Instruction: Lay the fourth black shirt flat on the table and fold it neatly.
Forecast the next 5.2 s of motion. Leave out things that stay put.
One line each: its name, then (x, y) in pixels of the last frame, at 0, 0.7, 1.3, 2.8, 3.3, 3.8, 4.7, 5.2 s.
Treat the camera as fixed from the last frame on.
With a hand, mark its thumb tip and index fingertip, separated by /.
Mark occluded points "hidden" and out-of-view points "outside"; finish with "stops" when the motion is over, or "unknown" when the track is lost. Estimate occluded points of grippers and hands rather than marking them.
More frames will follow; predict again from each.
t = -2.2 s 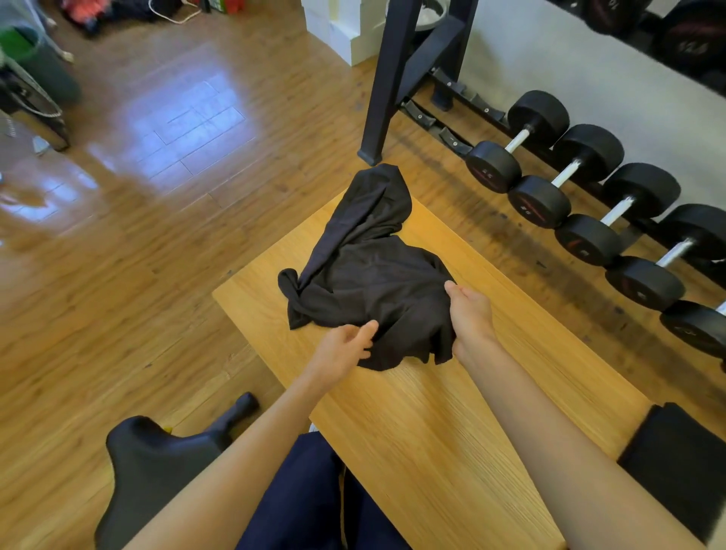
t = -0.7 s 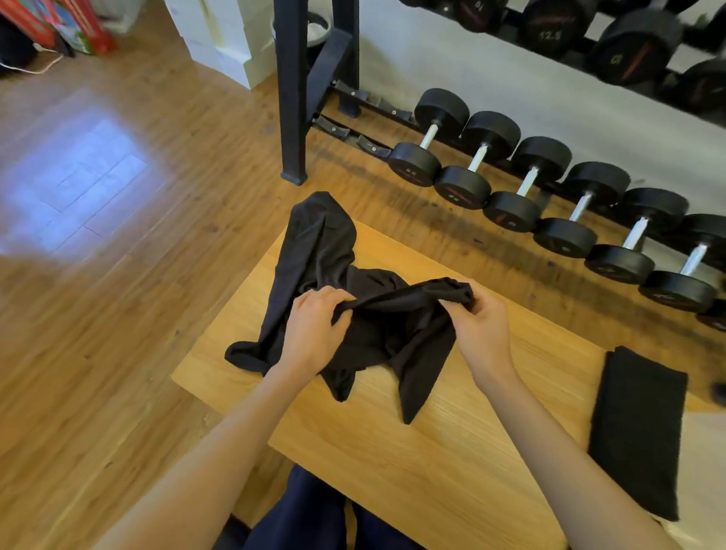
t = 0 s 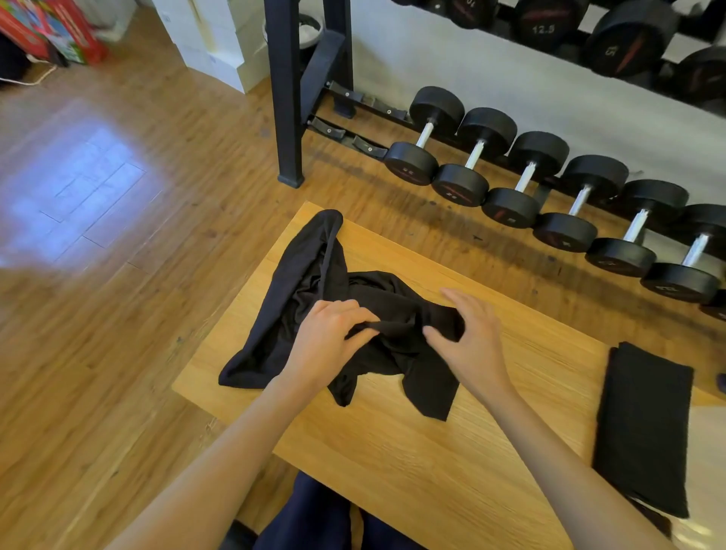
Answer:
black sleeveless shirt: (361, 312) (365, 318) (372, 325) (367, 333) (369, 328) (372, 320) (388, 332) (400, 338)
left hand: (377, 325)/(380, 318) (378, 332)/(380, 303) (331, 303)/(318, 299) (366, 311)/(382, 305) (356, 312)/(346, 294) (336, 317)/(334, 306) (395, 298)/(400, 289) (391, 325)/(384, 304)
right hand: (424, 325)/(435, 290) (397, 316)/(387, 311) (464, 327)/(460, 319) (372, 294)/(372, 275) (386, 282)/(381, 276) (413, 266)/(410, 260) (403, 298)/(400, 277) (416, 304)/(418, 284)

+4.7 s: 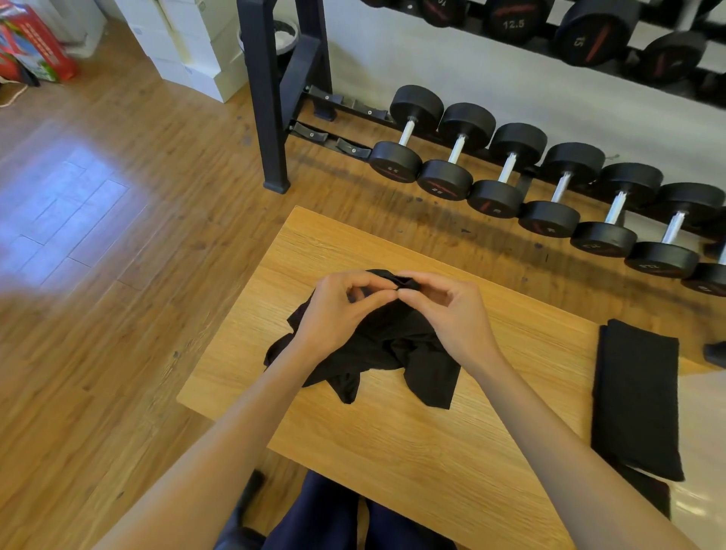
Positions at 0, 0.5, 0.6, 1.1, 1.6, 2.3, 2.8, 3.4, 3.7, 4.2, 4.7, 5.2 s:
black sleeveless shirt: (388, 327) (400, 331) (399, 327) (386, 324) (391, 314) (472, 274) (526, 228) (597, 133) (625, 116) (601, 131) (551, 223) (509, 313)
left hand: (392, 293)/(397, 284) (390, 319)/(382, 300) (381, 327)/(369, 307) (321, 331)/(314, 330) (307, 276)/(313, 270) (392, 154)/(395, 147) (442, 76)/(441, 67) outside outside (465, 2)/outside (401, 119)/(403, 116) (353, 244)/(361, 242)
right hand: (400, 292)/(395, 273) (413, 297)/(413, 278) (421, 294)/(422, 276) (448, 290)/(451, 272) (480, 282)/(483, 269) (658, 267)/(658, 254) outside outside outside outside outside (707, 390)/(704, 375)

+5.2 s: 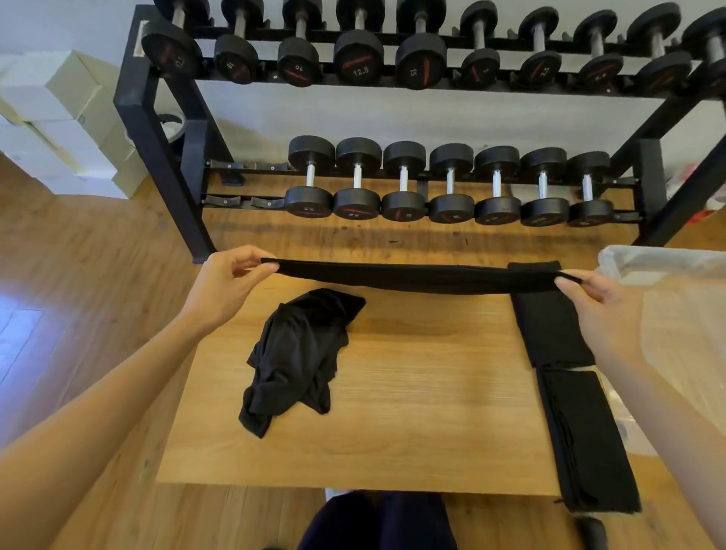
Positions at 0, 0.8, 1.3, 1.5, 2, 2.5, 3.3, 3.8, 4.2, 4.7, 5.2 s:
black sleeveless shirt: (414, 278) (428, 338) (426, 393) (433, 411) (431, 363) (414, 320) (404, 331) (406, 326) (408, 330) (411, 328) (422, 358)
left hand: (274, 266)/(281, 263) (273, 379)/(282, 380) (263, 473)/(273, 475) (272, 518)/(276, 506) (293, 377)/(293, 386) (304, 265)/(303, 275) (321, 273)/(311, 270) (300, 334)/(291, 315) (311, 370)/(296, 364) (303, 362)/(293, 355) (315, 419)/(303, 407)
right hand: (560, 280)/(557, 271) (579, 381)/(575, 375) (591, 467)/(585, 456) (594, 488)/(590, 474) (575, 384)/(570, 379) (530, 288)/(525, 286) (490, 285)/(501, 270) (515, 351)/(518, 341) (504, 384)/(513, 380) (524, 367)/(527, 363) (543, 423)/(545, 420)

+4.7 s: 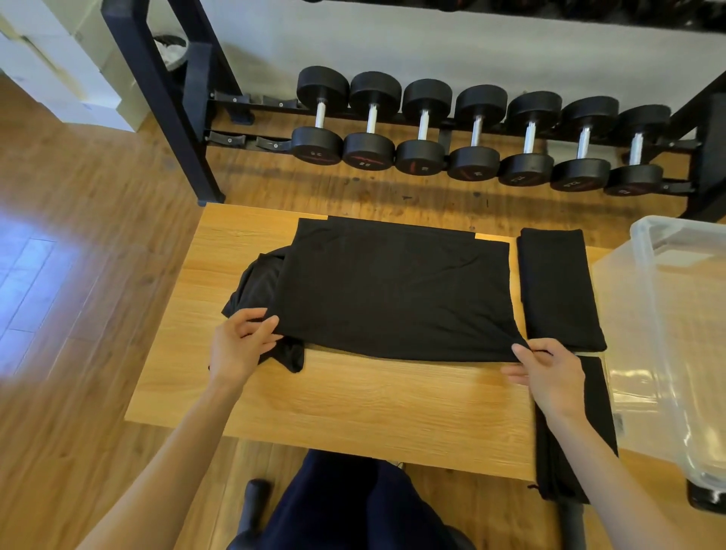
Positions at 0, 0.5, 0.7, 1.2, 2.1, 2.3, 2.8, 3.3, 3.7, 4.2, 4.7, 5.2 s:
black sleeveless shirt: (397, 291) (406, 325) (402, 333) (402, 343) (394, 335) (394, 335) (394, 335) (397, 337) (399, 337) (403, 321) (403, 310) (401, 308)
crumpled black shirt: (256, 293) (256, 293) (256, 293) (256, 293) (265, 290) (256, 292) (225, 288) stops
left hand: (273, 317)/(264, 309) (281, 377)/(271, 364) (275, 399)/(268, 390) (275, 417)/(270, 421) (288, 305)/(289, 276) (261, 304)/(267, 275) (210, 296)/(222, 266) (311, 285)/(310, 257) (301, 295)/(295, 287) (296, 277)/(298, 275) (308, 231)/(309, 230) (306, 222)/(310, 224)
right hand: (518, 345)/(523, 341) (529, 406)/(532, 403) (522, 424)/(525, 422) (520, 439)/(527, 440) (411, 332)/(422, 295) (410, 334)/(422, 295) (409, 333)/(422, 295) (482, 306)/(481, 288) (492, 302)/(496, 297) (519, 289)/(516, 284) (505, 235)/(506, 233) (504, 229)/(509, 230)

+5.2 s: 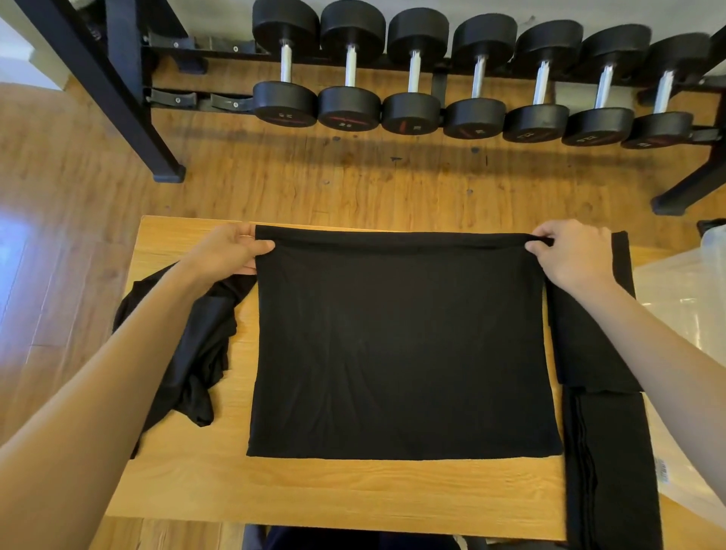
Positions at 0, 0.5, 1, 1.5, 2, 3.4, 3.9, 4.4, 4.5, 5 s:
black sleeveless shirt: (403, 342) (399, 343) (399, 343) (399, 343) (399, 343) (403, 314) (407, 298) (417, 297) stops
left hand: (275, 244)/(280, 243) (355, 297)/(355, 258) (366, 324)/(359, 283) (336, 425)/(324, 376) (310, 458)/(291, 405) (236, 359)/(259, 355) (291, 282)/(277, 262) (419, 365)/(403, 347) (428, 372)/(413, 356) (438, 375)/(422, 366)
right hand: (531, 236)/(535, 235) (423, 308)/(430, 267) (472, 313)/(499, 285) (448, 420)/(470, 379) (465, 459)/(481, 413) (561, 362)/(551, 354) (529, 296)/(534, 268) (465, 350)/(467, 339) (451, 356)/(456, 346) (443, 367)/(436, 355)

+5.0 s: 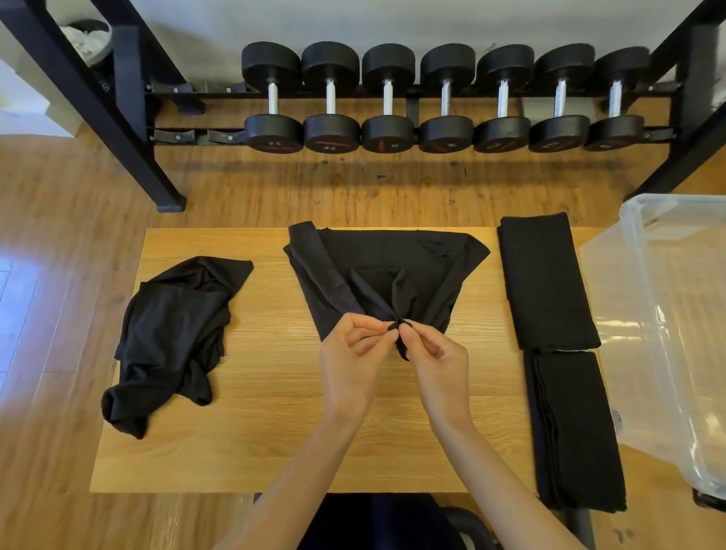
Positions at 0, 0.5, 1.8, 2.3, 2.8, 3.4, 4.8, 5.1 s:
black sleeveless shirt: (386, 281) (384, 279) (403, 293) (409, 279) (403, 237) (400, 286) (399, 372) (398, 341)
left hand: (398, 333)/(384, 326) (377, 315)/(372, 298) (371, 279)/(379, 283) (348, 249)/(359, 237) (323, 191)/(306, 173) (272, 271)/(255, 193) (331, 268)/(333, 265) (333, 238)/(336, 234)
right hand: (403, 327)/(397, 319) (398, 328)/(400, 313) (461, 352)/(458, 341) (496, 323)/(496, 305) (554, 234)/(544, 209) (603, 235)/(581, 198) (439, 263)/(432, 262) (437, 237)/(435, 233)

